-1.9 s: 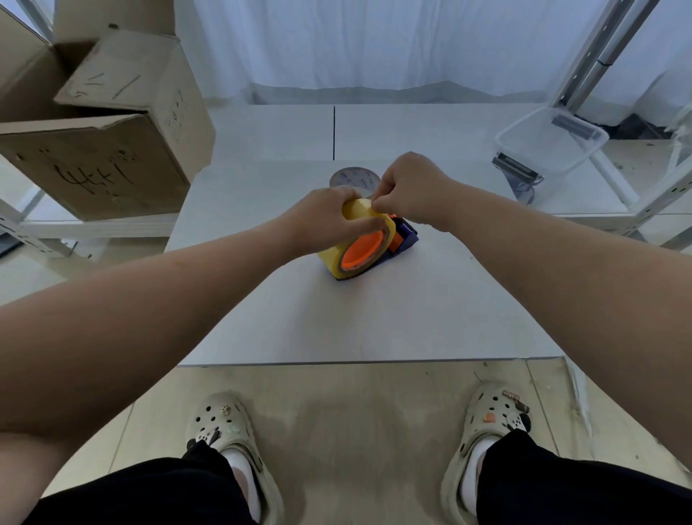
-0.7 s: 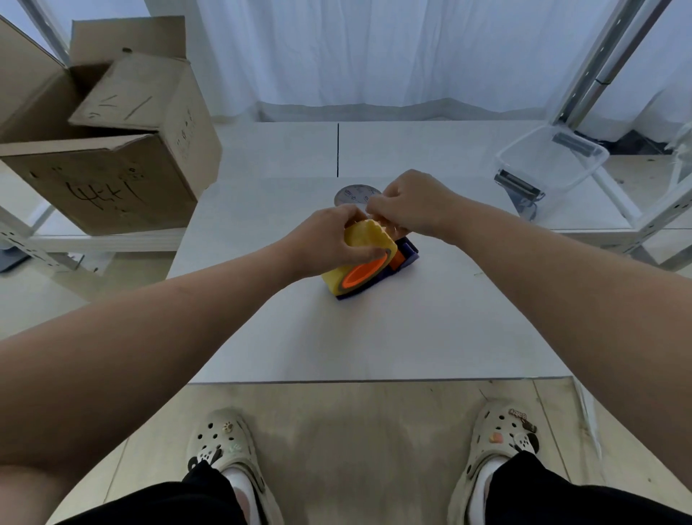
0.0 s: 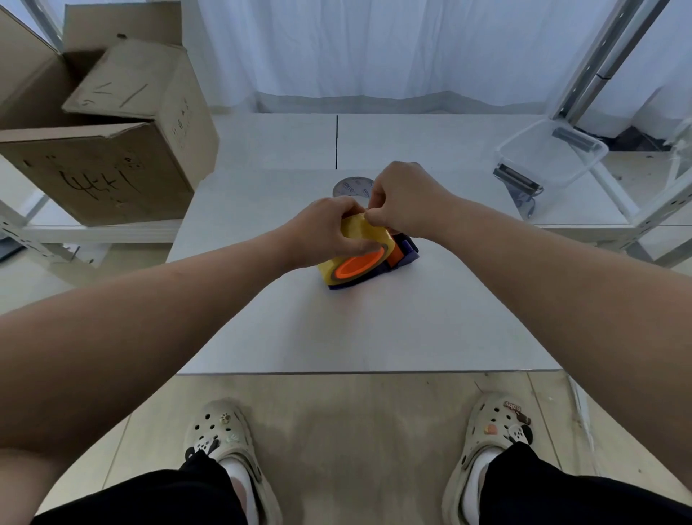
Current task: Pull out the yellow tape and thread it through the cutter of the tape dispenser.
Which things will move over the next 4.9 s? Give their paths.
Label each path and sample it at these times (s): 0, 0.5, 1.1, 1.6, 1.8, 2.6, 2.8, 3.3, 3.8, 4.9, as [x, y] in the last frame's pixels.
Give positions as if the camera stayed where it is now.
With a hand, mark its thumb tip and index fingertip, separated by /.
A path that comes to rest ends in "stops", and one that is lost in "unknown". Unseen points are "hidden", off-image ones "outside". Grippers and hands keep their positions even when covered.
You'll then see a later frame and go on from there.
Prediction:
left hand: [381, 245]/[370, 221] [372, 247]/[358, 217] [376, 250]/[372, 228] [372, 246]/[367, 227] [374, 252]/[370, 232] [380, 247]/[365, 225] [375, 251]/[361, 226] [376, 250]/[366, 221] [372, 245]/[366, 220] [368, 240]/[357, 221]
right hand: [371, 209]/[372, 211] [355, 217]/[355, 214] [368, 211]/[372, 225] [363, 217]/[365, 222] [383, 219]/[372, 228] [362, 215]/[375, 219] [385, 213]/[387, 220] [358, 233]/[367, 230] [372, 231]/[373, 228] [385, 218]/[371, 219]

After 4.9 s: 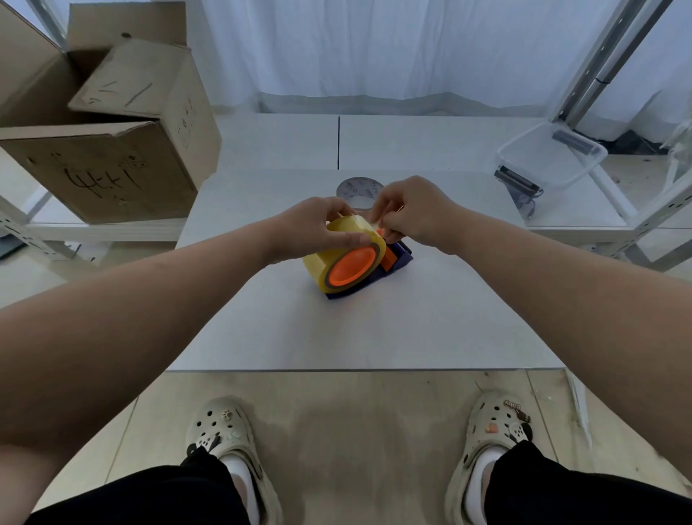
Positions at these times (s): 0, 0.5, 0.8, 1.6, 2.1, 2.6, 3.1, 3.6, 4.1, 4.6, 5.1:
blue and orange tape dispenser with yellow tape roll: [356, 258] [355, 261] [351, 262] [337, 263] [340, 264] [331, 262] stops
left hand: [373, 239]/[362, 220] [375, 244]/[361, 228] [377, 242]/[363, 225] [357, 248]/[349, 220] [352, 251]/[343, 220] [342, 250]/[335, 222] [337, 242]/[324, 219] [349, 236]/[348, 219] [358, 235]/[369, 219] [361, 233]/[371, 216] [359, 238]/[370, 210]
right hand: [389, 217]/[375, 219] [346, 207]/[363, 203] [356, 204]/[360, 208] [375, 192]/[371, 193] [398, 204]/[392, 206] [401, 190]/[397, 195] [437, 187]/[427, 193] [418, 163]/[415, 170] [427, 225]/[424, 231] [411, 235]/[409, 240] [427, 219]/[424, 225]

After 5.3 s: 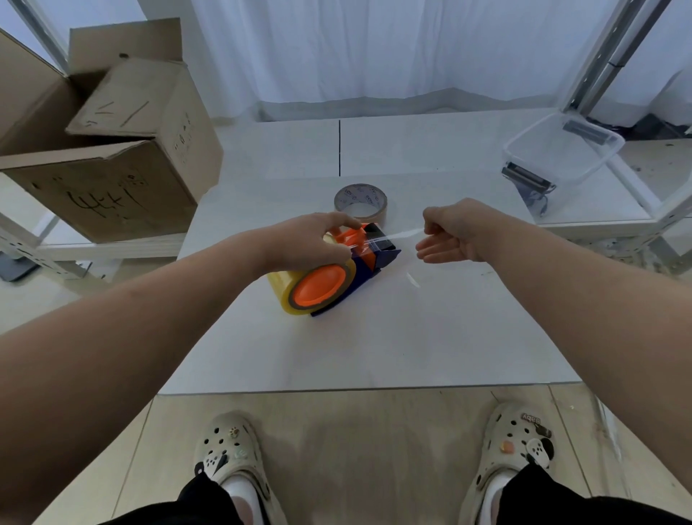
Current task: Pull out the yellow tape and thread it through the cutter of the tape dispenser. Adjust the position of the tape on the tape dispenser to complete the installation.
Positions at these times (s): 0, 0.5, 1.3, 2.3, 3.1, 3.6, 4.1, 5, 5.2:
blue and orange tape dispenser with yellow tape roll: [330, 275] [325, 275] [334, 269] [326, 274] [329, 269] [325, 269] [306, 267] [353, 250] [355, 252]
left hand: [351, 252]/[363, 218] [349, 265]/[351, 214] [359, 206]/[367, 213] [336, 216]/[345, 216] [323, 200]/[359, 198] [333, 190]/[350, 172] [321, 188]/[344, 172] [327, 177]/[333, 138] [323, 191]/[328, 156]
right hand: [428, 231]/[425, 236] [373, 156]/[366, 163] [405, 162]/[399, 167] [362, 249]/[378, 223] [362, 248]/[362, 223] [353, 271]/[341, 219] [318, 273]/[320, 224] [368, 176]/[338, 203] [366, 181]/[341, 204]

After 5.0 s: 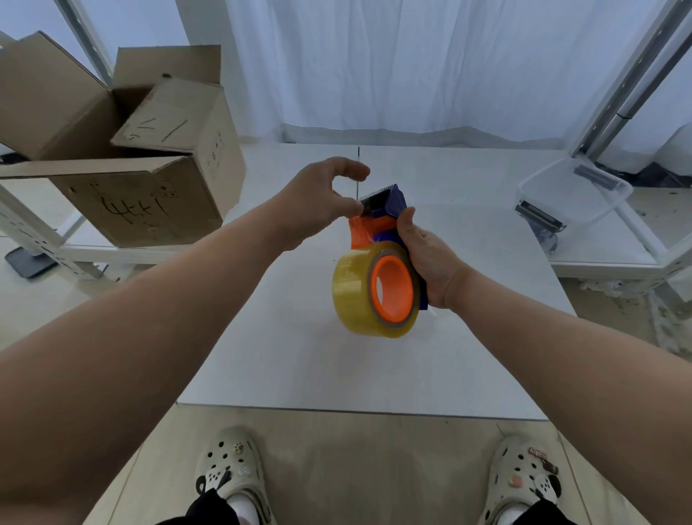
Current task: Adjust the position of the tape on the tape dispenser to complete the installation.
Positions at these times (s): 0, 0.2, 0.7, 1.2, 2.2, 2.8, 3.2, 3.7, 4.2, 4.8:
blue and orange tape dispenser with yellow tape roll: [379, 276] [381, 278] [387, 284] [383, 272] [394, 288] [381, 295] [387, 295] [403, 288] [397, 299] [392, 302]
left hand: [362, 207]/[370, 171] [356, 218]/[362, 186] [371, 206]/[375, 172] [372, 188]/[371, 154] [385, 201]/[392, 171] [381, 181]/[384, 152] [395, 183]/[399, 152] [377, 178]/[377, 145] [366, 190]/[369, 158] [358, 179]/[368, 167]
right hand: [402, 210]/[366, 230] [399, 214]/[370, 231] [395, 216]/[363, 242] [398, 205]/[349, 237] [413, 189]/[357, 222] [394, 188]/[349, 227] [398, 188]/[349, 223] [407, 183]/[359, 226] [395, 193]/[354, 236] [383, 207]/[351, 245]

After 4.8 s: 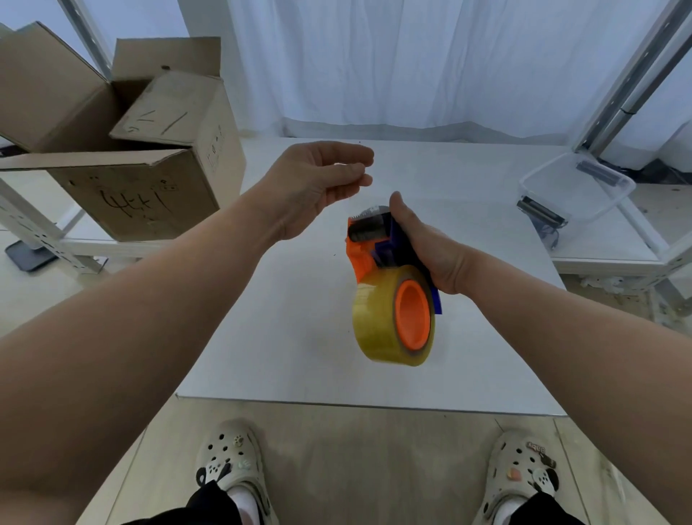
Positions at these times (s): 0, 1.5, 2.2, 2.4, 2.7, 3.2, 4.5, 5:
blue and orange tape dispenser with yellow tape roll: [393, 297] [358, 294] [359, 295] [364, 292] [386, 299] [400, 305] [442, 274] [441, 276]
small brown tape roll: hidden [382, 225] [382, 225] [382, 225] [382, 225] [382, 225] [365, 242] [367, 240]
left hand: [359, 173]/[370, 161] [332, 248]/[342, 229] [332, 241]/[336, 230] [338, 198]/[329, 215] [357, 245]/[348, 236] [384, 288]/[367, 281] [347, 252]/[346, 248] [424, 281]/[426, 248]
right hand: [385, 201]/[352, 239] [341, 287]/[349, 205] [341, 282]/[345, 248] [348, 275]/[357, 248] [372, 267]/[381, 257] [392, 265]/[400, 269] [453, 266]/[453, 249] [449, 272]/[451, 255]

